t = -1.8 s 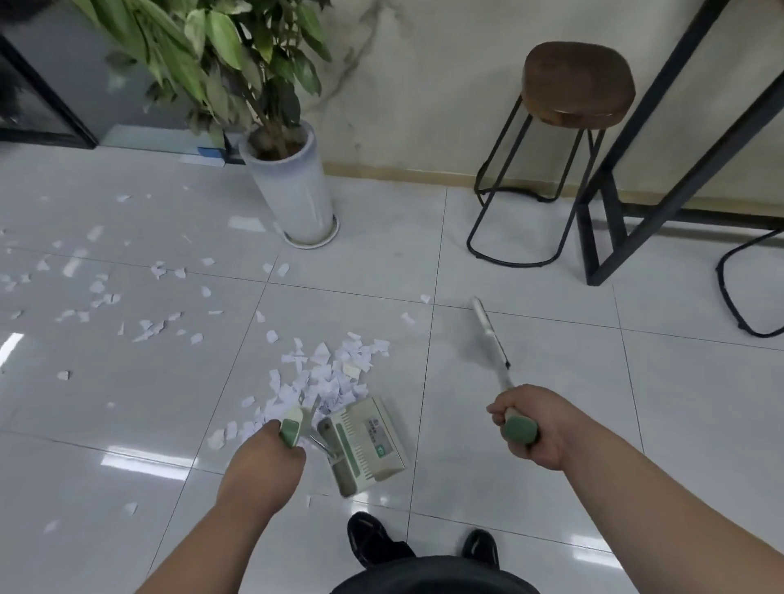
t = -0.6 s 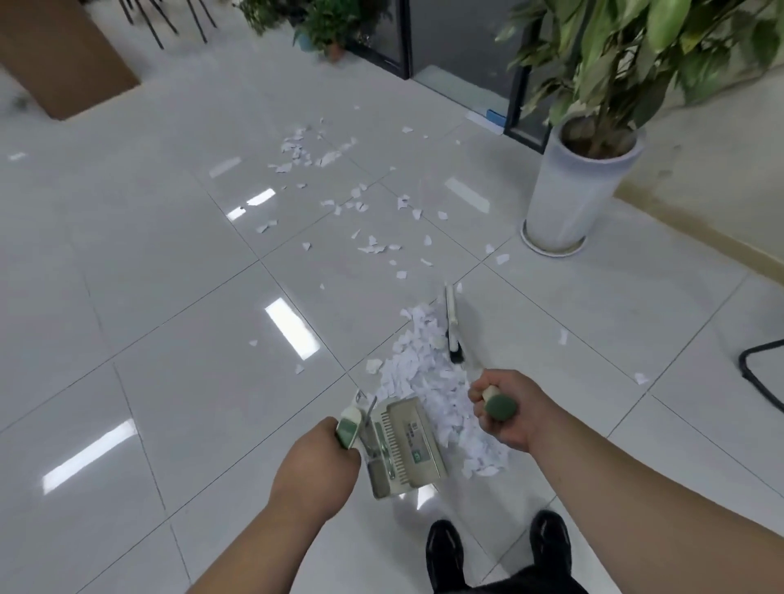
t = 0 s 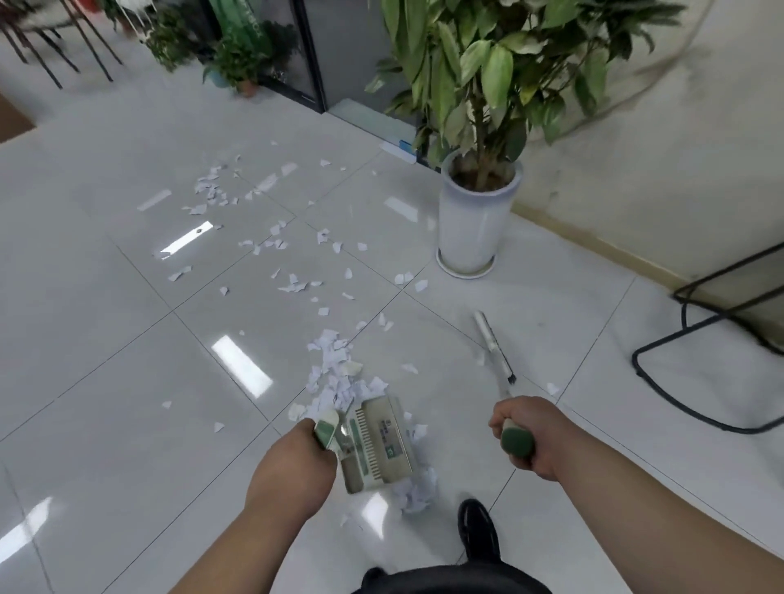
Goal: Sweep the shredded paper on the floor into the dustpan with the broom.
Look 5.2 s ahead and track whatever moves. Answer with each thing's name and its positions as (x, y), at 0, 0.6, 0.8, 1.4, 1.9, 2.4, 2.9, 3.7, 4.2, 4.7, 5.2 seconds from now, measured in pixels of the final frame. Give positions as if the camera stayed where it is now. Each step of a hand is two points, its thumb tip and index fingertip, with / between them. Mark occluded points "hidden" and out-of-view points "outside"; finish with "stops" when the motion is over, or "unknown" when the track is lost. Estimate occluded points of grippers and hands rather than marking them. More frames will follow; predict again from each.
broom with green-tipped handle: (501, 377) (562, 366) (503, 348) (452, 366) outside outside (314, 460) (324, 537) outside (404, 531) outside
long-handled dustpan: (371, 445) (465, 420) (437, 432) (375, 552) outside outside outside outside outside outside outside
pile of shredded white paper: (343, 386) (343, 386) (343, 386) (343, 386) (343, 386) (331, 441) (305, 399) (277, 332) stops
left hand: (313, 451)/(320, 453) (377, 433)/(382, 433) (356, 466)/(363, 464) outside outside outside outside outside outside outside outside
right hand: (494, 432)/(494, 426) (522, 406)/(523, 397) (472, 392)/(473, 385) (454, 403)/(455, 393) outside outside (301, 453)/(317, 450) (363, 533)/(360, 520) (455, 565)/(446, 553) (453, 523)/(439, 514) outside

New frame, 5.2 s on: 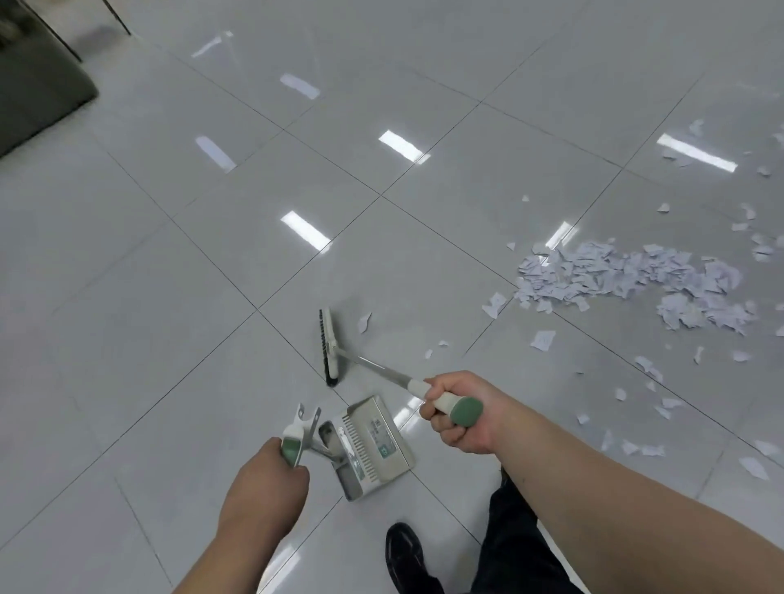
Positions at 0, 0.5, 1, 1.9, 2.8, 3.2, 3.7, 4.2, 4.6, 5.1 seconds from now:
broom with green-tipped handle: (386, 372) (589, 302) (766, 260) (619, 156) (578, 72) (656, 62) (708, 52) (709, 77) (743, 58) (619, 56)
long-handled dustpan: (365, 447) (466, 387) (597, 316) (515, 176) (515, 125) (549, 111) (577, 116) (587, 112) (599, 117) (545, 96)
pile of shredded white paper: (625, 277) (625, 277) outside (699, 129) (679, 269) stops
left hand: (285, 474)/(294, 461) (398, 375)/(404, 375) (491, 299)/(499, 294) (458, 154)/(464, 155) (457, 104)/(462, 104) (504, 85)/(508, 85) (527, 73)/(532, 74) (545, 70)/(550, 73) (557, 62)/(559, 68) (538, 53)/(540, 59)
right hand: (428, 404)/(427, 392) (617, 330)/(616, 326) (760, 293)/(762, 289) (641, 175)/(633, 186) (610, 86)/(597, 102) (678, 66)/(671, 80) (702, 65)/(709, 67) (732, 79)/(708, 107) (727, 74)/(721, 84) (589, 69)/(592, 73)

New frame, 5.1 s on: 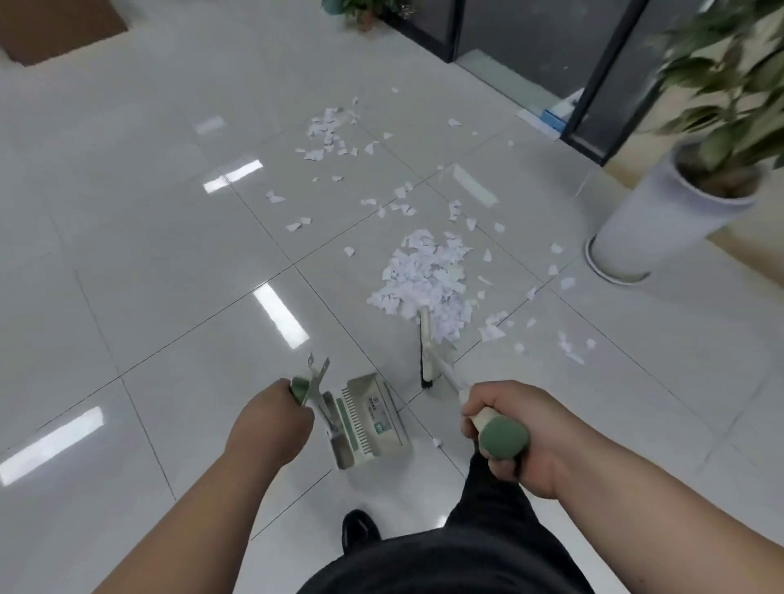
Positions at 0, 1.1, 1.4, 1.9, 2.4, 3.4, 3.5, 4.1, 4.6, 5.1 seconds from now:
broom with green-tipped handle: (448, 372) (429, 343) (502, 273) (675, 299) (621, 293) (444, 147) (464, 154) (582, 151) (529, 102) (519, 89)
long-handled dustpan: (364, 421) (357, 430) (416, 370) (519, 317) (490, 282) (373, 185) (383, 180) (460, 162) (479, 143) (473, 143)
pile of shredded white paper: (425, 280) (425, 280) (486, 214) (396, 243) stops
left hand: (290, 413)/(299, 410) (288, 407)/(292, 409) (351, 341)/(357, 345) (455, 274)/(461, 276) (431, 235)/(434, 237) (344, 166)/(345, 165) (351, 160)/(354, 158) (411, 141)/(415, 140) (425, 127)/(426, 129) (412, 123)/(415, 127)
right hand: (462, 417)/(466, 414) (419, 369)/(427, 367) (510, 302)/(520, 301) (647, 340)/(652, 336) (578, 322)/(584, 318) (439, 172)/(443, 170) (455, 180)/(460, 178) (555, 182)/(563, 176) (510, 128)/(510, 124) (527, 110)/(523, 114)

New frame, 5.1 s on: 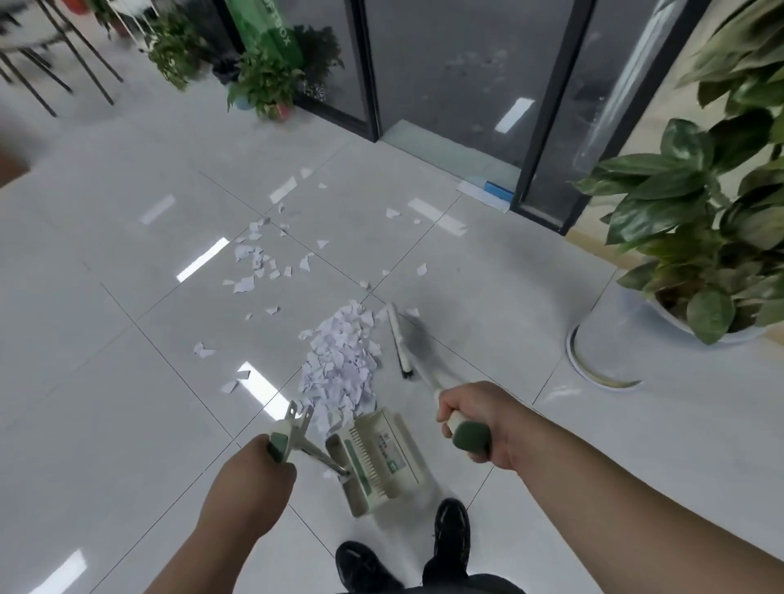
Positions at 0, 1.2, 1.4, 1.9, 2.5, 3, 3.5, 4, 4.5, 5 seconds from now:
broom with green-tipped handle: (424, 372) (262, 287) (321, 253) (447, 153) (359, 150) (317, 149) (332, 152) (237, 172) (245, 106) (286, 65)
long-handled dustpan: (374, 462) (217, 358) (253, 321) (352, 228) (345, 207) (291, 211) (267, 210) (235, 207) (236, 160) (259, 114)
left hand: (269, 473)/(277, 471) (176, 362)/(177, 363) (204, 328)/(209, 327) (296, 240)/(303, 237) (291, 219)/(294, 217) (243, 223)/(249, 221) (230, 236)/(233, 234) (201, 226)/(204, 224) (203, 173)/(206, 171) (226, 130)/(230, 130)
right hand: (439, 422)/(436, 413) (278, 316)/(283, 313) (336, 277)/(341, 274) (447, 178)/(448, 175) (360, 175)/(358, 172) (336, 161)/(336, 165) (336, 178)/(336, 174) (254, 182)/(257, 187) (265, 111)/(267, 117) (296, 79)/(296, 81)

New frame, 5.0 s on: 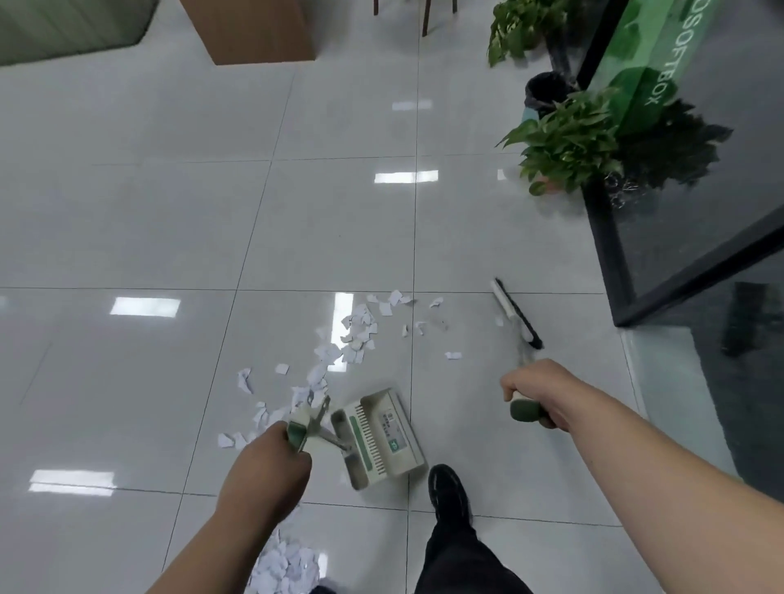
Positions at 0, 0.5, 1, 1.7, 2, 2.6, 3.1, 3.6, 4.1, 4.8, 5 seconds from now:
broom with green-tipped handle: (523, 349) (368, 400) (213, 557) (229, 422) (300, 299) (203, 372) (122, 583) outside outside outside outside
long-handled dustpan: (376, 438) (342, 492) outside (176, 567) (228, 439) (202, 460) outside outside outside outside outside
pile of shredded white paper: (284, 561) (284, 561) (245, 506) (264, 531) (264, 531) (264, 531) (223, 562) outside stops
left hand: (287, 456)/(298, 451) (244, 544)/(257, 525) outside outside (144, 512)/(154, 493) (120, 584)/(126, 559) outside outside outside outside outside
right hand: (510, 397)/(513, 386) (373, 484)/(370, 470) outside (262, 475)/(266, 456) (320, 343)/(323, 334) (233, 422)/(233, 416) (189, 578)/(177, 573) outside outside outside outside

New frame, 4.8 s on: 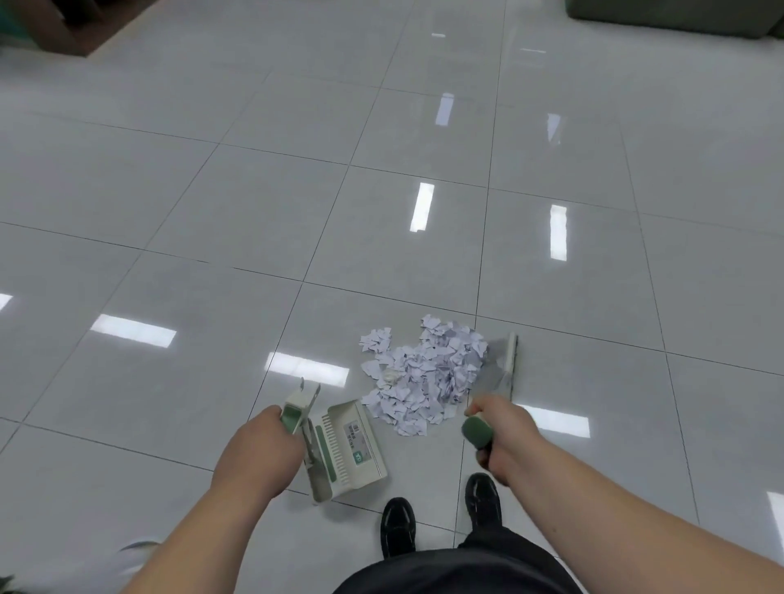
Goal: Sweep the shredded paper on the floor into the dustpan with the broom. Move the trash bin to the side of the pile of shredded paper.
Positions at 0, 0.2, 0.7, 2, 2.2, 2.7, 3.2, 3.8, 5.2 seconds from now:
broom with green-tipped handle: (501, 386) (533, 372) (493, 359) (453, 347) (486, 356) (730, 394) outside outside outside
long-handled dustpan: (343, 449) (365, 439) (372, 420) (358, 444) (358, 444) (358, 444) hidden hidden hidden
left hand: (283, 433)/(288, 437) (294, 434)/(302, 431) (299, 443)/(302, 439) (260, 466)/(196, 447) (316, 412)/(291, 375) (567, 365)/(566, 347) outside outside outside
right hand: (467, 418)/(473, 415) (502, 404)/(507, 401) (490, 404)/(486, 395) (504, 405)/(502, 379) (537, 410)/(525, 384) outside/(760, 422) outside outside outside

